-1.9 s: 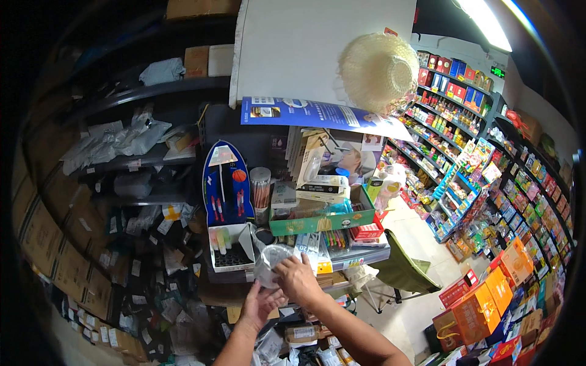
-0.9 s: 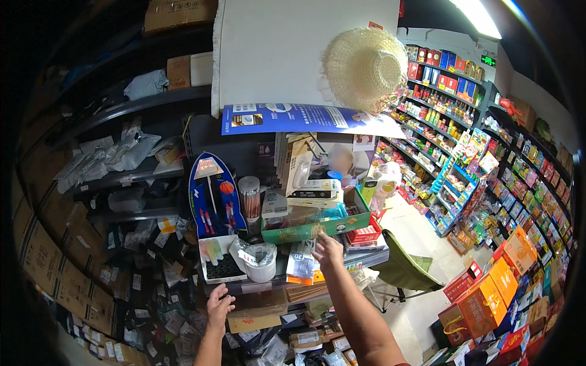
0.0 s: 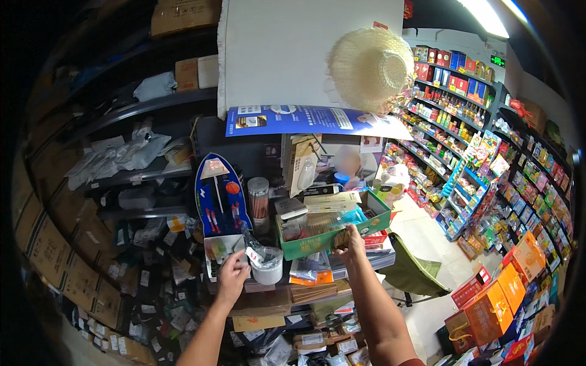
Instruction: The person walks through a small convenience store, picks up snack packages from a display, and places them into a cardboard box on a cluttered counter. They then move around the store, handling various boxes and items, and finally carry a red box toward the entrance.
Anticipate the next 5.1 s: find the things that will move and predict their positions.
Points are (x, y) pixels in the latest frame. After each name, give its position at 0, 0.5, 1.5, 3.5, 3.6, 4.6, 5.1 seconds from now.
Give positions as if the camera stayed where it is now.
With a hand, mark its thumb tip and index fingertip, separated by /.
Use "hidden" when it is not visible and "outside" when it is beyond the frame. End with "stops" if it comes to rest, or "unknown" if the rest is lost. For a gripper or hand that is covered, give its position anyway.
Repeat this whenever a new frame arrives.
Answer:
long green cardboard box: (331, 226) (335, 228) (345, 297) (306, 343) (305, 343) (311, 346) (318, 347)
long cream stationery box: (332, 202) (337, 203) (352, 275) (302, 213) (302, 210) (309, 212) (302, 234)
clear cup with yellow lid: (293, 226) (293, 227) (291, 300) (259, 359) (258, 359) (268, 365) outside
clear plastic tray: (320, 223) (327, 226) (336, 304) (299, 353) (298, 353) (306, 355) (312, 357)
folded greenish banknotes: hidden hidden (344, 305) (311, 356) (307, 354) (316, 358) (322, 360)
blue glove packet: (351, 217) (358, 220) (378, 300) (333, 341) (332, 340) (336, 342) (344, 344)
small teal packet: hidden hidden hidden (331, 325) (329, 325) (335, 329) (343, 330)
left hand: (250, 268)/(245, 252) (280, 242)/(275, 233) (283, 322)/(285, 310) outside/(248, 364) outside/(249, 365) outside outside
right hand: (348, 224)/(345, 231) (352, 227)/(346, 233) (375, 323)/(368, 328) (308, 202)/(307, 187) (314, 202)/(319, 185) (326, 205)/(330, 202) (305, 199)/(301, 192)

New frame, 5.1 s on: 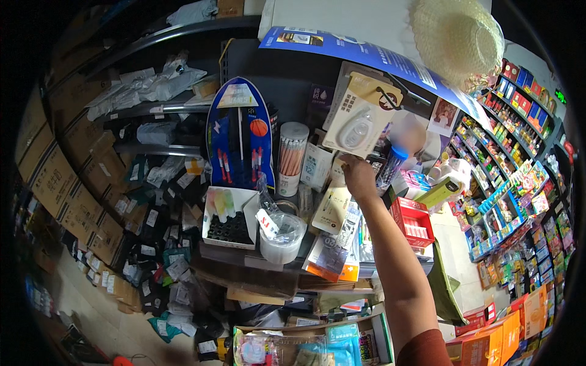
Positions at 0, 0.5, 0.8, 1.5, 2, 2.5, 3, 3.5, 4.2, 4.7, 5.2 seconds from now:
long green cardboard box: (309, 345) (308, 345) (306, 346) (300, 344) (300, 350) (314, 358) outside outside outside outside outside
long cream stationery box: (332, 209) (332, 208) (329, 203) (336, 176) (334, 191) (334, 191) (334, 191) (334, 191) hidden hidden hidden
black and white pen box: (374, 165) (368, 170) (368, 170) (368, 170) (362, 171) (363, 177) (363, 177) hidden hidden hidden hidden
clear cup with yellow lid: (254, 350) (250, 350) (249, 351) (246, 352) (243, 353) (256, 361) outside outside hidden hidden outside
clear plastic tray: (299, 352) (297, 352) (296, 353) (292, 352) (292, 355) (302, 360) outside outside outside outside outside
folded greenish banknotes: (309, 359) (305, 358) (303, 359) (301, 356) (302, 360) outside outside outside outside outside outside
blue glove packet: (340, 350) (337, 350) (335, 351) (330, 349) (328, 351) (334, 352) outside outside outside outside outside
small teal packet: (343, 332) (340, 331) (339, 333) (331, 331) (330, 327) (345, 337) (330, 365) outside outside outside outside
pink and black candy packet: (368, 347) (366, 347) (364, 348) (358, 344) (356, 342) (366, 346) outside outside outside outside outside
left hand: outside/(244, 364) outside/(237, 354) outside/(238, 364) outside/(237, 363) outside/(232, 353) outside/(243, 358) outside outside unknown
right hand: (347, 166)/(344, 156) (341, 228)/(339, 196) (330, 223)/(335, 194) (345, 171)/(349, 165) (354, 179)/(360, 183) (338, 363)/(342, 348) outside outside unknown

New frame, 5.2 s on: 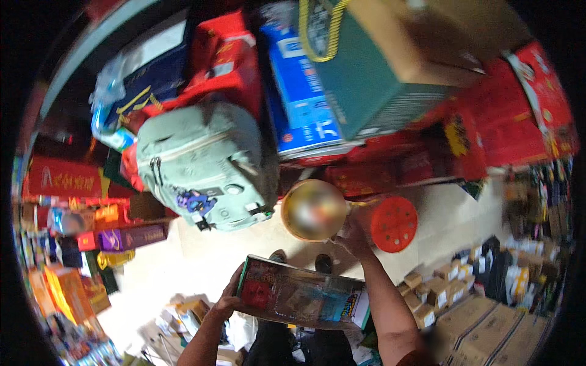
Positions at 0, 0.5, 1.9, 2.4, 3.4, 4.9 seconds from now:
long green cardboard box: (304, 294) (304, 285) (323, 281) (341, 286) (325, 283) (314, 288)
clear cup with yellow lid: (337, 220) (318, 217) stops
red colorful candy packet: (277, 274) (265, 280) (350, 281) (285, 307) (311, 245) (267, 297)
clear plastic tray: (303, 297) (306, 289) (311, 281) (330, 302) (320, 286) (313, 300)
folded greenish banknotes: (303, 305) (311, 293) (320, 286) (325, 288) (332, 291) (315, 294)
blue glove packet: (330, 305) (329, 279) (329, 266) (384, 271) (343, 276) (348, 266)
small teal packet: (352, 305) (334, 261) (359, 232) (382, 249) hidden (349, 245)
pink and black candy packet: (350, 307) hidden hidden hidden hidden (377, 262)
left hand: (244, 304)/(246, 266) (259, 321)/(246, 282) (261, 340)/(238, 288) (271, 341)/(251, 286) (260, 338)/(241, 288) (247, 342)/(232, 291)
right hand: (329, 239)/(337, 214) (325, 233)/(326, 219) (365, 268)/(361, 259) (289, 289)/(294, 275) (326, 254)/(324, 238) (331, 322)/(304, 285)

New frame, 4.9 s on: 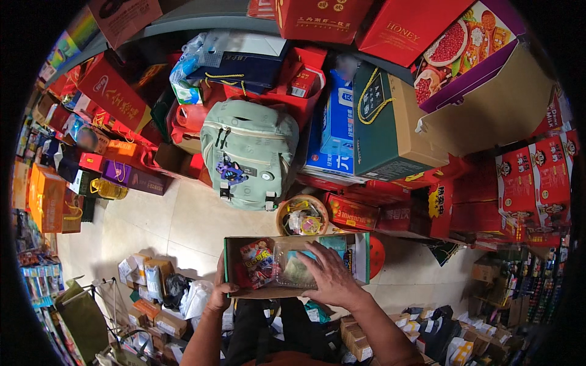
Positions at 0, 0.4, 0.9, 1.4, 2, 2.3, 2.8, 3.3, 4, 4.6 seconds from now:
long green cardboard box: (297, 265) (293, 266) (295, 263) (292, 260) (270, 267) (262, 268) (278, 264) (289, 263) (293, 263) (285, 261)
red colorful candy packet: (259, 262) (255, 264) (260, 262) (257, 260) (236, 271) (227, 272) (239, 269) (240, 259) (242, 257) (233, 256)
clear plastic tray: (299, 267) (297, 262) (298, 255) (297, 246) (334, 201) (321, 211) (305, 211) stops
folded greenish banknotes: (296, 270) (295, 271) (299, 271) (297, 269) (275, 276) (267, 278) (269, 271) (248, 278) (245, 277) (238, 277)
blue glove packet: (326, 257) (313, 260) (308, 260) (304, 254) (291, 267) (282, 268) (301, 261) (311, 263) (277, 274) (297, 265)
small teal packet: (331, 242) hidden hidden hidden (298, 247) (288, 247) (309, 239) (319, 239) (325, 240) (315, 235)
pink and black candy packet: (347, 260) hidden hidden hidden (316, 262) (307, 261) (329, 253) (339, 254) (330, 259) (334, 253)
left hand: (232, 292)/(231, 250) (231, 291)/(228, 251) (237, 289)/(233, 249) (234, 285)/(229, 249) (214, 293)/(209, 265) (206, 294)/(201, 266) (220, 297)/(214, 267) (228, 296)/(222, 266) (231, 295)/(227, 266) (218, 295)/(218, 276)
right hand: (304, 290)/(298, 253) (312, 273)/(311, 246) (311, 262)/(312, 242) (316, 253)/(322, 240) (348, 219)/(356, 214) (341, 223)/(348, 218) (278, 275)/(286, 262) (276, 278)/(280, 268) (285, 287)/(287, 275) (310, 269)/(318, 261)

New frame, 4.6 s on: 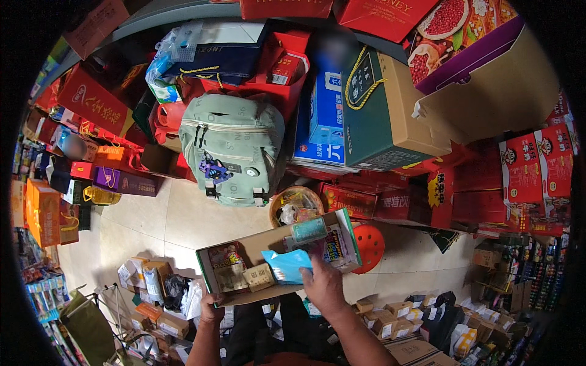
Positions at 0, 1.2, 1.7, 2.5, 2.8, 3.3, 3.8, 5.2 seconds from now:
long green cardboard box: (278, 258) (280, 251) (214, 271) (81, 253) (54, 232) (43, 248) (35, 275) hidden
red colorful candy packet: (225, 256) (221, 255) (160, 277) (81, 279) (58, 263) (53, 275) (46, 295) (56, 332)
folded greenish banknotes: (232, 277) (225, 280) (174, 302) (79, 297) (63, 273) (31, 234) hidden hidden
blue glove packet: (288, 266) (294, 257) (236, 265) (79, 239) (53, 221) (40, 237) (30, 266) hidden
small tan box: (259, 277) (251, 279) (196, 304) (90, 277) (67, 267) (48, 257) (39, 279) hidden
small teal packet: (309, 230) (290, 224) (215, 240) (71, 230) (48, 216) (37, 239) hidden hidden
pink and black candy packet: (330, 248) (261, 269) hidden hidden hidden (44, 253) (37, 280) hidden
left hand: (212, 297)/(211, 278) (213, 302)/(205, 276) (168, 327)/(154, 284) (92, 310)/(87, 286) (64, 285)/(66, 273) (56, 285)/(59, 285) (46, 299)/(53, 302) unknown
right hand: (302, 270)/(310, 261) (277, 272)/(270, 255) (189, 301)/(182, 292) (71, 279)/(69, 273) (65, 271)/(58, 267) (32, 235)/(32, 237) (34, 243)/(35, 244) unknown

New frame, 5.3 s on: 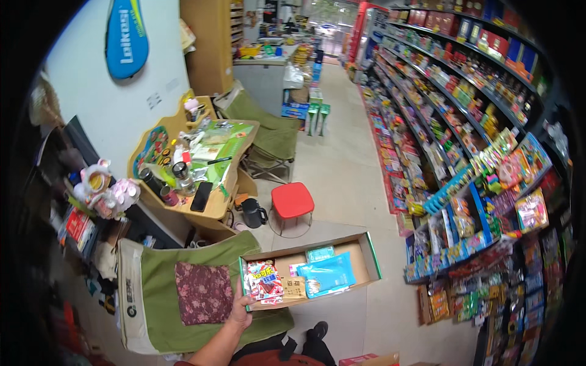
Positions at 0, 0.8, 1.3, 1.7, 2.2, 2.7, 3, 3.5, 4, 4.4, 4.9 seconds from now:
long green cardboard box: (309, 271) (297, 239) (252, 224) (246, 236) (244, 225) (239, 217) (243, 218) (246, 222) (241, 213) (243, 214) (235, 205)
red colorful candy packet: (265, 281) (267, 268) (229, 252) (237, 266) (240, 253) (230, 243) (234, 244) (238, 249) (231, 237) (239, 240) (231, 228)
blue glove packet: (327, 275) (312, 233) (262, 218) (254, 227) (251, 215) (244, 208) (249, 203) (252, 206) (251, 200) (248, 204) (239, 194)
small tan box: (294, 288) (294, 260) (251, 241) (253, 251) (252, 236) (243, 228) (246, 228) (251, 233) (245, 222) (250, 224) (241, 212)
small teal packet: (320, 254) (297, 221) (247, 211) (239, 225) (235, 218) hidden hidden hidden hidden hidden hidden
pink and black candy packet: (297, 270) (287, 245) (243, 230) (242, 231) (240, 233) hidden hidden hidden hidden hidden hidden
silver foil sachet: hidden (201, 174) (201, 174) (201, 174) (204, 182) (211, 174) (239, 211) (243, 216) (238, 206) (240, 209) (235, 196)
silver foil sachet: hidden hidden (188, 176) (188, 176) (188, 176) (188, 176) (182, 181) (189, 179) (218, 166) (254, 192) (245, 183)
silver foil sachet: hidden hidden hidden hidden hidden hidden hidden hidden hidden (234, 235) (227, 222)
left hand: (251, 299)/(246, 273) (265, 288)/(250, 274) (232, 268)/(220, 261) (244, 281)/(233, 278) (250, 260)/(235, 269) (240, 253)/(228, 257) (242, 253)/(231, 257) (250, 262)/(239, 264) (239, 248)/(229, 249) (247, 253)/(236, 254) (238, 233)/(224, 241)
right hand: (367, 351)/(364, 351) (376, 277)/(374, 279) (313, 203)/(312, 205) (244, 171)/(243, 172) (210, 180)/(201, 180) (213, 172)/(204, 172) (193, 181)/(181, 180) (192, 178)/(188, 176) (220, 164)/(212, 167) (188, 167)/(182, 168) (176, 185)/(173, 189)

